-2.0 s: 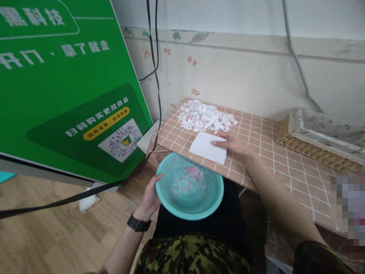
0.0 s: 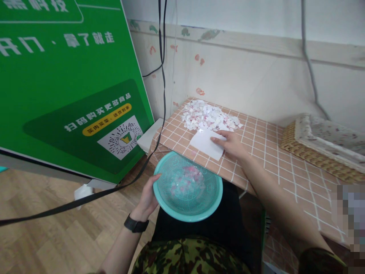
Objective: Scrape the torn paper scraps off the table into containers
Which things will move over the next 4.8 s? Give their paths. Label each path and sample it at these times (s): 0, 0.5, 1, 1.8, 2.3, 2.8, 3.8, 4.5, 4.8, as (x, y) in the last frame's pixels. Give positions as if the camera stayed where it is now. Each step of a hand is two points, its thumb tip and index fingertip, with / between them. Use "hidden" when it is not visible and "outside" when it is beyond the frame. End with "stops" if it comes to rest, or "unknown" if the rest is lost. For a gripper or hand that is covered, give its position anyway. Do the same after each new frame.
teal plastic colander: (188, 187) (188, 186) (196, 194) (209, 206) (212, 206) (213, 207) (211, 205) stops
white plastic scraper: (207, 144) (207, 152) (247, 132) (257, 132) (247, 137) (244, 137) (240, 144) (236, 145) (233, 147)
right hand: (212, 138)/(211, 138) (211, 149)/(209, 148) (254, 132)/(252, 127) (264, 129)/(260, 125) (255, 132)/(251, 130) (252, 132)/(247, 128) (246, 137)/(241, 133) (241, 138)/(236, 136) (239, 140)/(235, 136)

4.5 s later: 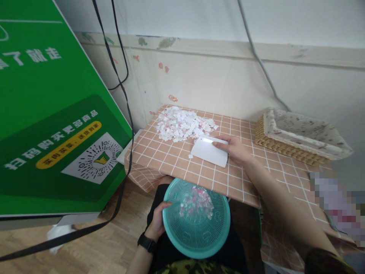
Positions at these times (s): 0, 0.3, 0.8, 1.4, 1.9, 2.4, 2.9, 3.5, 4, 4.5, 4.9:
white plastic scraper: (210, 151) (208, 153) (206, 156) (198, 166) (207, 161) (207, 157) (211, 158) (208, 164) (204, 162) (203, 151) (204, 144)
right hand: (213, 143)/(210, 140) (212, 146)/(209, 142) (210, 150)/(206, 146) (210, 173)/(197, 165) (220, 171)/(210, 162) (219, 163)/(213, 154) (224, 169)/(218, 160) (220, 180)/(210, 170) (219, 175)/(207, 167) (216, 161)/(205, 153) (213, 149)/(208, 140)

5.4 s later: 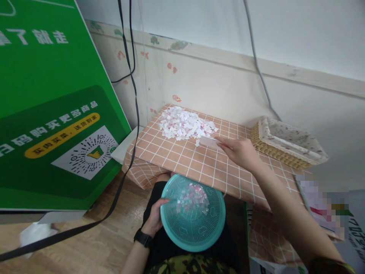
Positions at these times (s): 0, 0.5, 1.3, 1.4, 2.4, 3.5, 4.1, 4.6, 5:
teal plastic colander: (193, 212) (193, 212) (193, 211) (192, 211) (193, 212) (188, 209) (186, 208) stops
white plastic scraper: (210, 142) (210, 143) (209, 138) (207, 138) (210, 142) (204, 153) (194, 178) (202, 148) (205, 152)
left hand: (169, 199)/(172, 201) (169, 199)/(172, 202) (169, 199)/(172, 201) (169, 199)/(172, 201) (169, 199)/(172, 201) (163, 194)/(164, 196) (159, 190)/(163, 192) stops
right hand: (221, 144)/(215, 138) (218, 144)/(213, 139) (218, 138)/(215, 133) (216, 138)/(213, 133) (219, 144)/(215, 138) (214, 159)/(208, 153) (210, 183)/(201, 175) (212, 156)/(206, 149) (220, 163)/(210, 154)

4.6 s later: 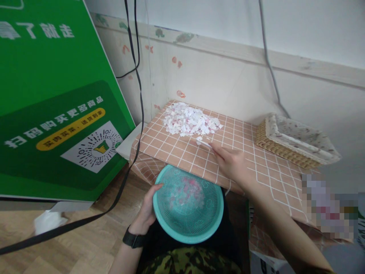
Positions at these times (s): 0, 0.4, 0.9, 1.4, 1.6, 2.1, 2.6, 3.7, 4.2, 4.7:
teal plastic colander: (188, 204) (188, 204) (188, 204) (189, 204) (188, 204) (186, 203) (184, 202) (187, 204) (189, 205) (197, 212)
white plastic scraper: (206, 145) (210, 148) (217, 147) (204, 140) (211, 138) (205, 143) (200, 154) (207, 142) (230, 141) (222, 130)
left hand: (163, 185)/(166, 188) (163, 185)/(166, 188) (164, 185)/(166, 188) (165, 185)/(166, 188) (165, 185)/(166, 188) (162, 185)/(165, 187) (161, 184)/(163, 186) (164, 185)/(166, 186) (167, 187)/(168, 187) (175, 194)/(176, 197)
right hand: (216, 152)/(210, 145) (225, 160)/(214, 150) (228, 161)/(221, 151) (213, 146)/(207, 138) (219, 145)/(213, 138) (214, 148)/(210, 141) (210, 160)/(203, 152) (209, 155)/(203, 145) (234, 151)/(232, 142) (229, 130)/(226, 125)

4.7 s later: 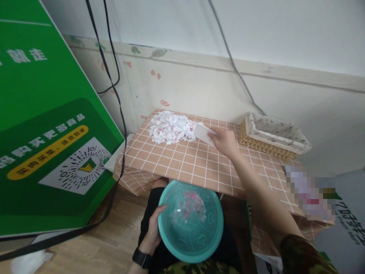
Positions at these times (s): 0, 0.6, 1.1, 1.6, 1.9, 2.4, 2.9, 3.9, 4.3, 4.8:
right hand: (211, 133)/(207, 129) (207, 125)/(202, 123) (206, 129)/(200, 129) (205, 133)/(199, 133) (212, 129)/(207, 128) (209, 129)/(204, 128) (209, 128)/(205, 127) (207, 130)/(203, 128) (206, 130)/(201, 130) (209, 129)/(206, 129)

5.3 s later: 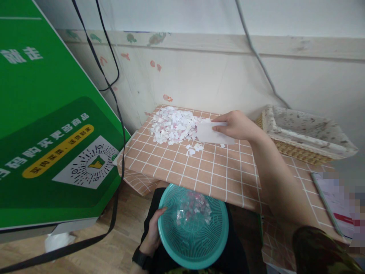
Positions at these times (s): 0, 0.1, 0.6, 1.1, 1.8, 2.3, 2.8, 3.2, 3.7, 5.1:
white plastic scraper: (214, 133) (214, 134) (213, 137) (208, 143) (210, 145) (200, 153) (195, 162) (202, 161) (232, 160) (246, 156)
right hand: (216, 128)/(210, 126) (216, 129)/(210, 127) (215, 132)/(209, 131) (216, 147)/(212, 142) (219, 154)/(214, 147) (209, 159)/(206, 153) (210, 174)/(199, 165) (209, 160)/(208, 152) (237, 159)/(236, 155) (253, 155)/(251, 150)

